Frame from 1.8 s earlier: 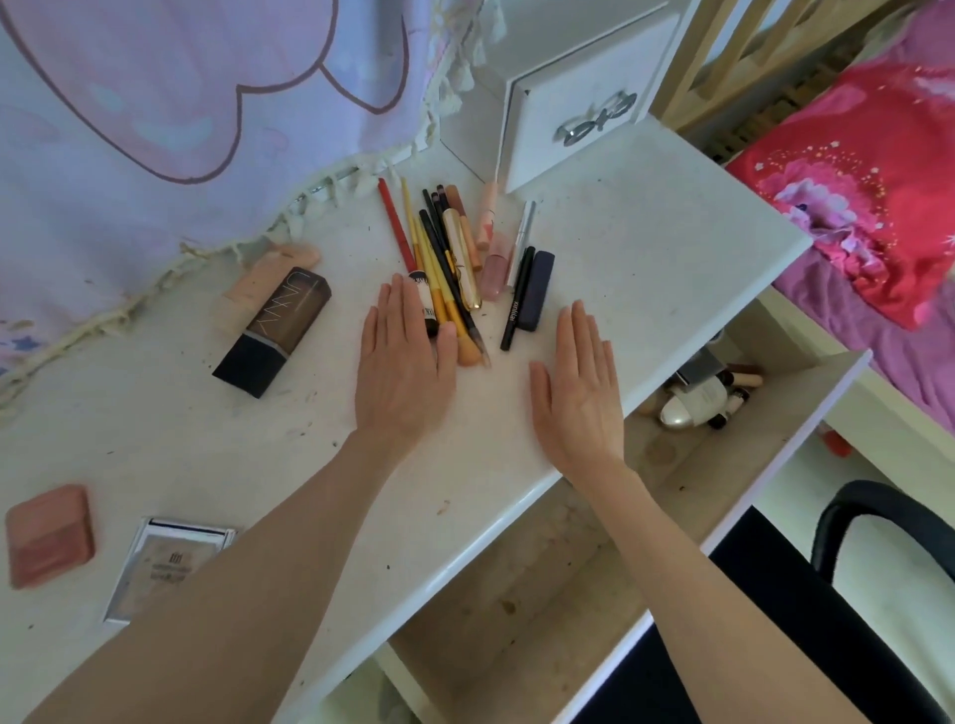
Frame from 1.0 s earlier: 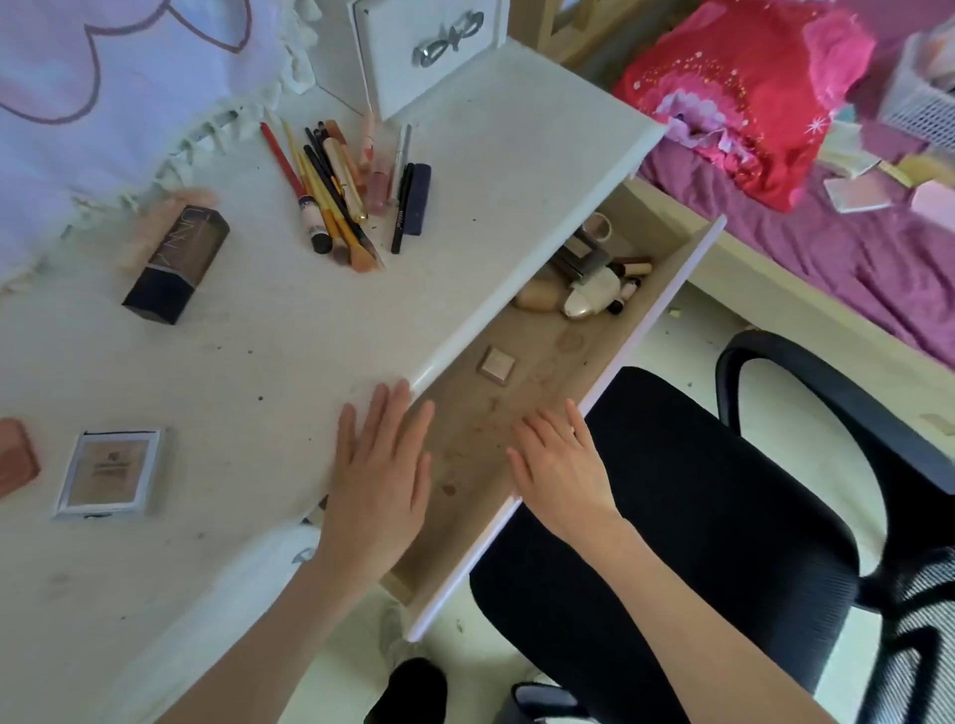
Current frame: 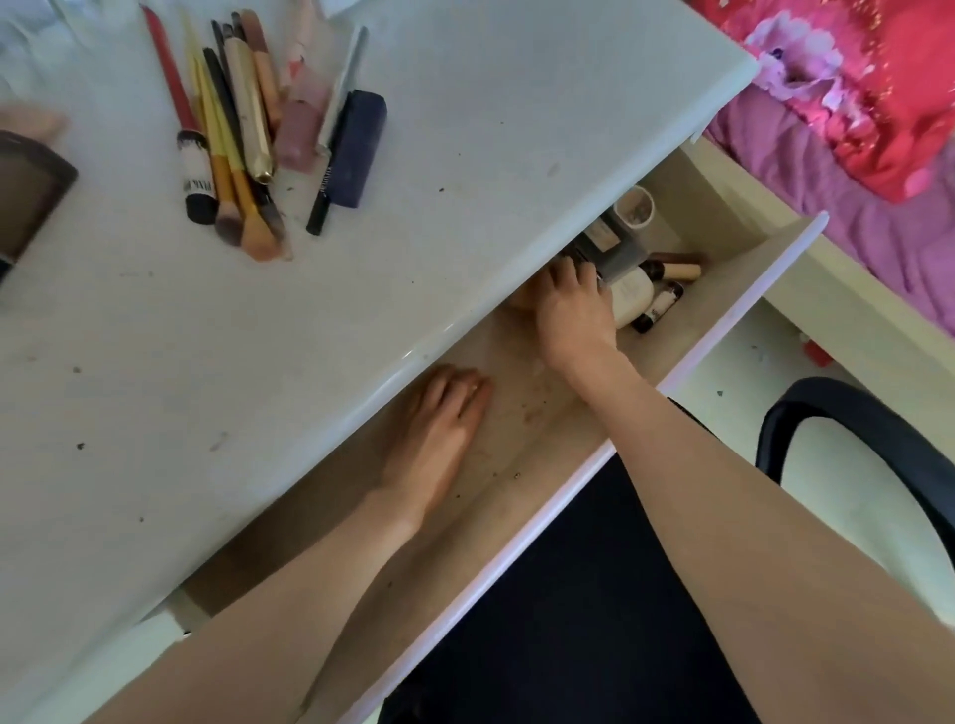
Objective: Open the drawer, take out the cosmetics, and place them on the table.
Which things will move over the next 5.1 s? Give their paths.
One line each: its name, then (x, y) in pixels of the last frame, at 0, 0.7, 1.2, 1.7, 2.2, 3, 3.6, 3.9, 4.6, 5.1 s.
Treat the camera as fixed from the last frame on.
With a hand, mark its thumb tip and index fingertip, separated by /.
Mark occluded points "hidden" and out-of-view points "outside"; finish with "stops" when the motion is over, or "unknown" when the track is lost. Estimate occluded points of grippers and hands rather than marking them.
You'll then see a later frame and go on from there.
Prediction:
small square eyeshadow case: (456, 444) (427, 541) outside outside outside stops
beige foundation bottle with black cap: (525, 296) (521, 393) (92, 390) outside outside stops
white oval bottle: (630, 294) (630, 294) (630, 294) (630, 294) (630, 294) (630, 294) (630, 294) (599, 308) (571, 370) (224, 604)
dark gray palette with tan label: (604, 243) (604, 243) (604, 243) (604, 243) (604, 243) (604, 243) (604, 243) (604, 242) (650, 303) (421, 470)
left hand: (450, 421)/(481, 393) (453, 570)/(433, 483) outside outside outside (502, 675)/(493, 520) (581, 342)/(578, 300) (610, 319)/(574, 293) (575, 376)/(549, 346) (210, 585)/(138, 553)
right hand: (555, 311)/(545, 266) (527, 418)/(552, 362) (65, 447)/(166, 405) outside/(1, 216) (53, 334)/(114, 239) (621, 572)/(645, 464) (621, 279)/(646, 250) (583, 270)/(631, 221) (641, 330)/(689, 288) (428, 530)/(502, 402)

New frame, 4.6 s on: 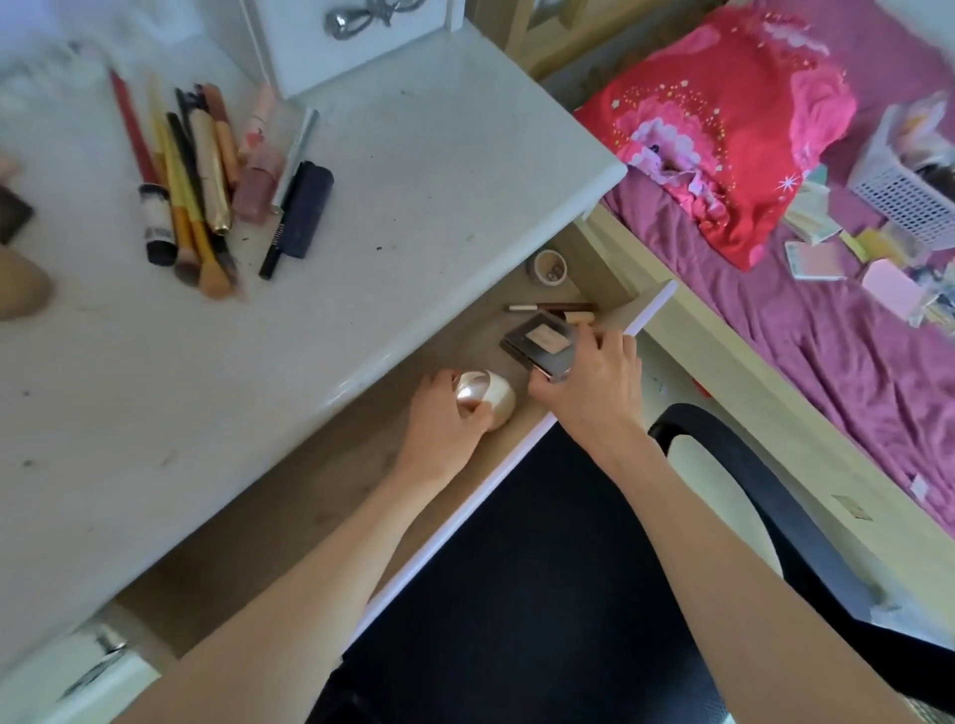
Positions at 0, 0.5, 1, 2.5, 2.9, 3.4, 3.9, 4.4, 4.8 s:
white oval bottle: (485, 396) (200, 564) outside (23, 337) stops
dark gray palette with tan label: (543, 343) (359, 463) (109, 407) outside outside stops
concealer tube and slim brown pencil: (564, 312) (564, 312) (564, 312) (564, 312) (564, 312) (564, 312) (564, 312) (561, 315) (530, 335)
small round white jar: (549, 267) (549, 267) (549, 267) (549, 267) (549, 267) (549, 267) (549, 267) (551, 263) (541, 286)
left hand: (487, 400)/(468, 376) (181, 558)/(121, 533) outside outside outside (415, 549)/(427, 485) (515, 338)/(534, 312) (546, 321)/(551, 316) (511, 355)/(515, 344)
right hand: (538, 364)/(574, 332) (361, 515)/(420, 416) (108, 452)/(165, 344) outside (107, 589)/(153, 481) (515, 506)/(533, 439) (602, 317)/(597, 305) (576, 288)/(560, 258) (550, 299)/(548, 280)

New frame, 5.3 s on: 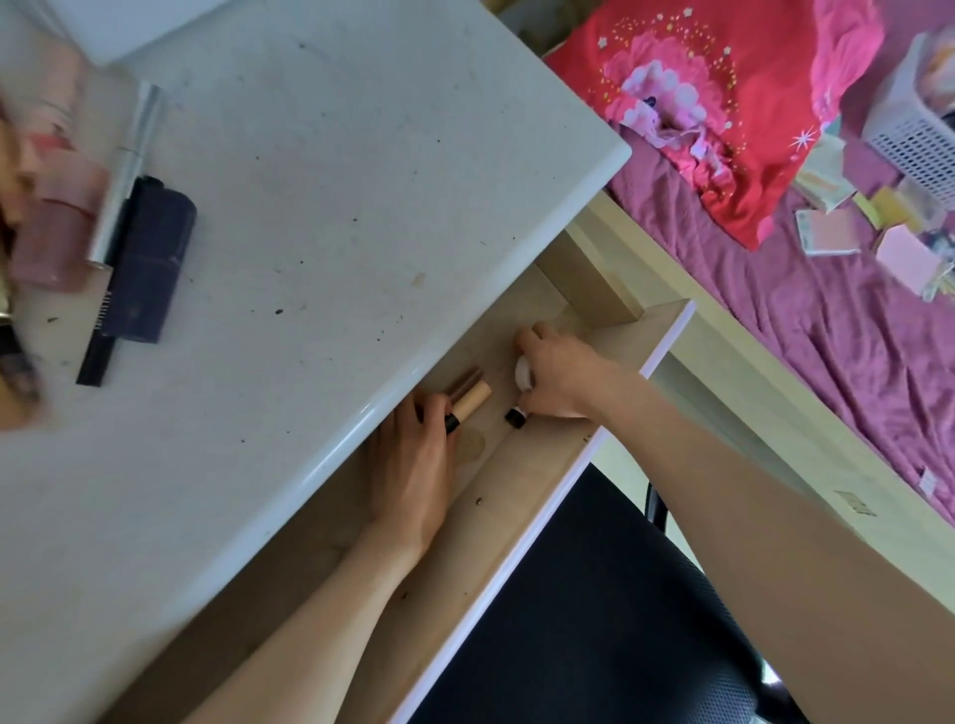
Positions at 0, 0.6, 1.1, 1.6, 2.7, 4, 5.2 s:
concealer tube and slim brown pencil: (464, 399) (444, 424) (436, 476) outside outside outside outside
small round white jar: (524, 373) hidden hidden outside outside outside outside
small beige stick with black ends: (519, 412) (511, 423) (497, 433) outside (2, 190) outside outside
left hand: (447, 444)/(434, 427) (426, 480)/(417, 460) (421, 503)/(427, 476) outside outside outside outside
right hand: (521, 390)/(522, 356) (509, 415)/(508, 396) (503, 432)/(502, 423) (386, 706)/(387, 697) outside outside outside

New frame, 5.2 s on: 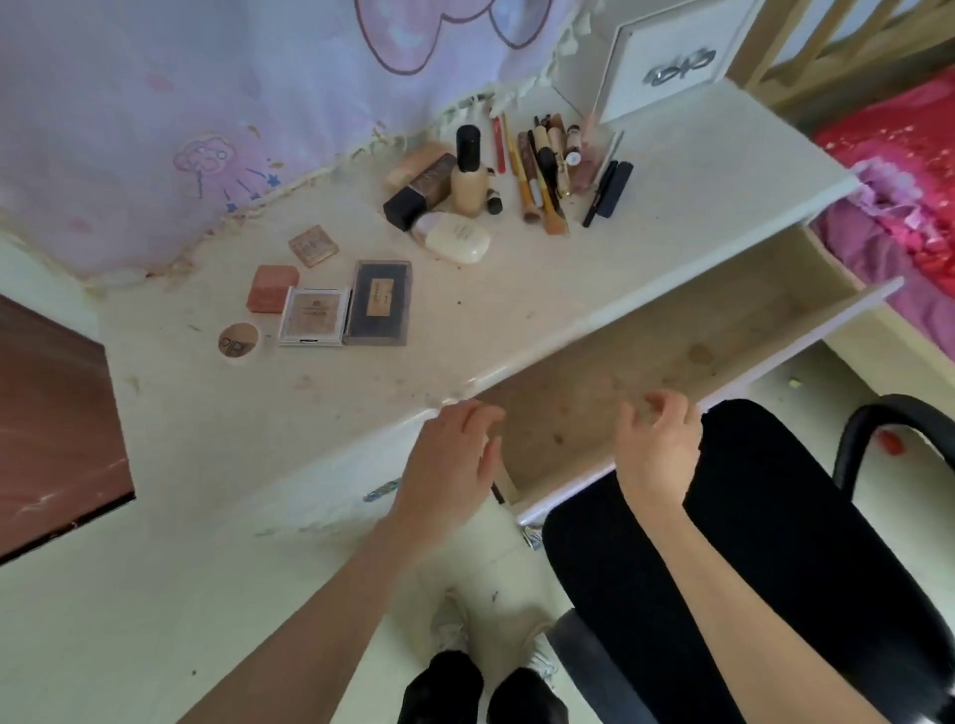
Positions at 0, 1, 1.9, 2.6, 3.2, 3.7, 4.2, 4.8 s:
wooden desk drawer with lilac front: (671, 373) (696, 369) (682, 379) (695, 371) (694, 343) (684, 318) (673, 291) (627, 290)
peach rounded puff case: hidden (603, 331) (637, 411) (646, 401) (536, 338) (511, 323) (510, 319) (300, 407)
left hand: (494, 432)/(502, 404) (627, 495)/(621, 470) (614, 419)/(639, 381) (648, 405)/(638, 376) (540, 326)/(528, 323) (500, 304)/(495, 300) (503, 298)/(497, 299) (278, 389)/(270, 393)
right hand: (626, 404)/(645, 395) (676, 432)/(691, 424) (731, 430)/(680, 425) (742, 421)/(701, 415) (715, 363)/(679, 369) unknown

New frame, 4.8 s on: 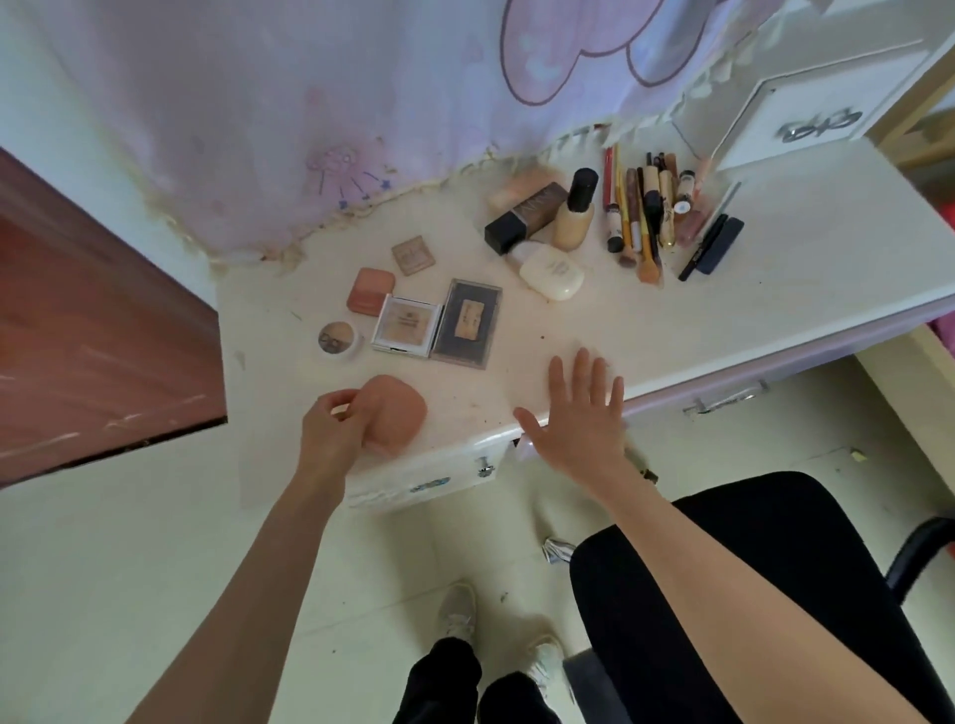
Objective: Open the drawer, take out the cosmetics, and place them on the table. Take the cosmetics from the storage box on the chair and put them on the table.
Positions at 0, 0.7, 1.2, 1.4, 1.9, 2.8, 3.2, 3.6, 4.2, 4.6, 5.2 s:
peach rounded puff case: (388, 413) (375, 395) (375, 395) (375, 395) hidden hidden hidden hidden hidden hidden hidden
left hand: (373, 394)/(362, 393) (329, 391)/(294, 343) outside unknown
right hand: (522, 402)/(561, 352) (483, 363)/(504, 300) outside unknown

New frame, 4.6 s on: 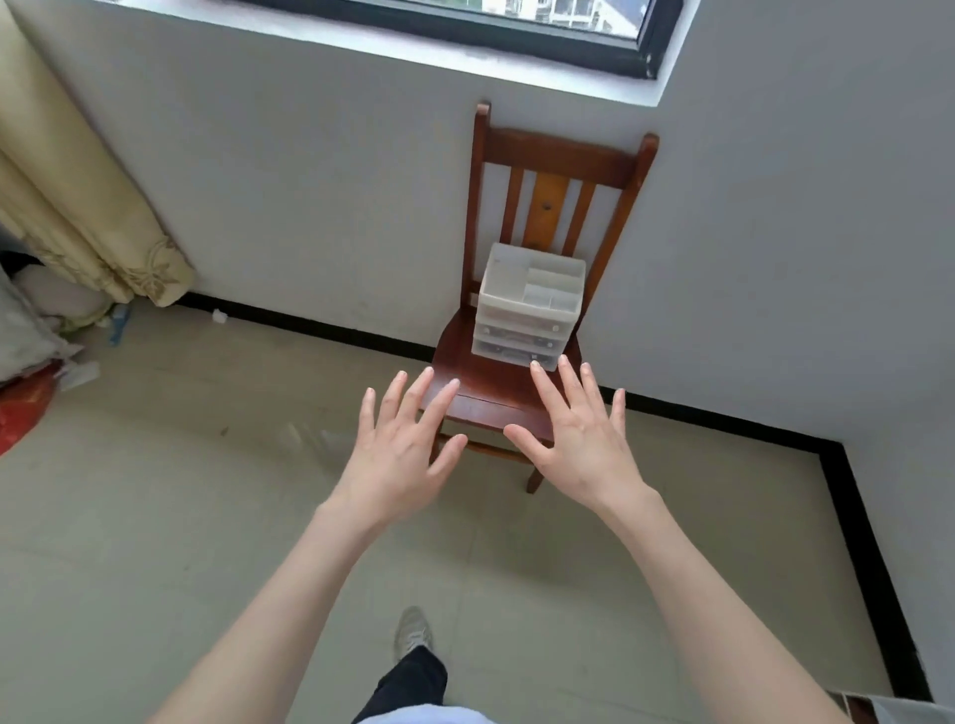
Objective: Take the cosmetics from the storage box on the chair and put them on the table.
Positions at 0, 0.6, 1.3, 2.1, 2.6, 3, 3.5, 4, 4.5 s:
clear plastic storage box drawer: (524, 319) (524, 319) (516, 319) (518, 342) stops
peach four-color eyeshadow palette: hidden hidden hidden (529, 314) (529, 314) (530, 331) (531, 343) (539, 345) (544, 344)
left hand: (459, 437)/(451, 374) (518, 299)/(507, 285) (502, 303)/(519, 320) (487, 337)/(510, 360) (506, 351)/(511, 369) (509, 341)/(509, 328) (506, 336)/(505, 332) (506, 333)/(487, 319) (477, 329)/(476, 339)
right hand: (509, 422)/(536, 356) (550, 297)/(566, 269) (550, 310)/(556, 289) (549, 308)/(556, 286) (558, 301)/(563, 282) (544, 334)/(550, 335) (542, 345)/(542, 352) (553, 345)/(551, 348) (557, 346)/(553, 349)

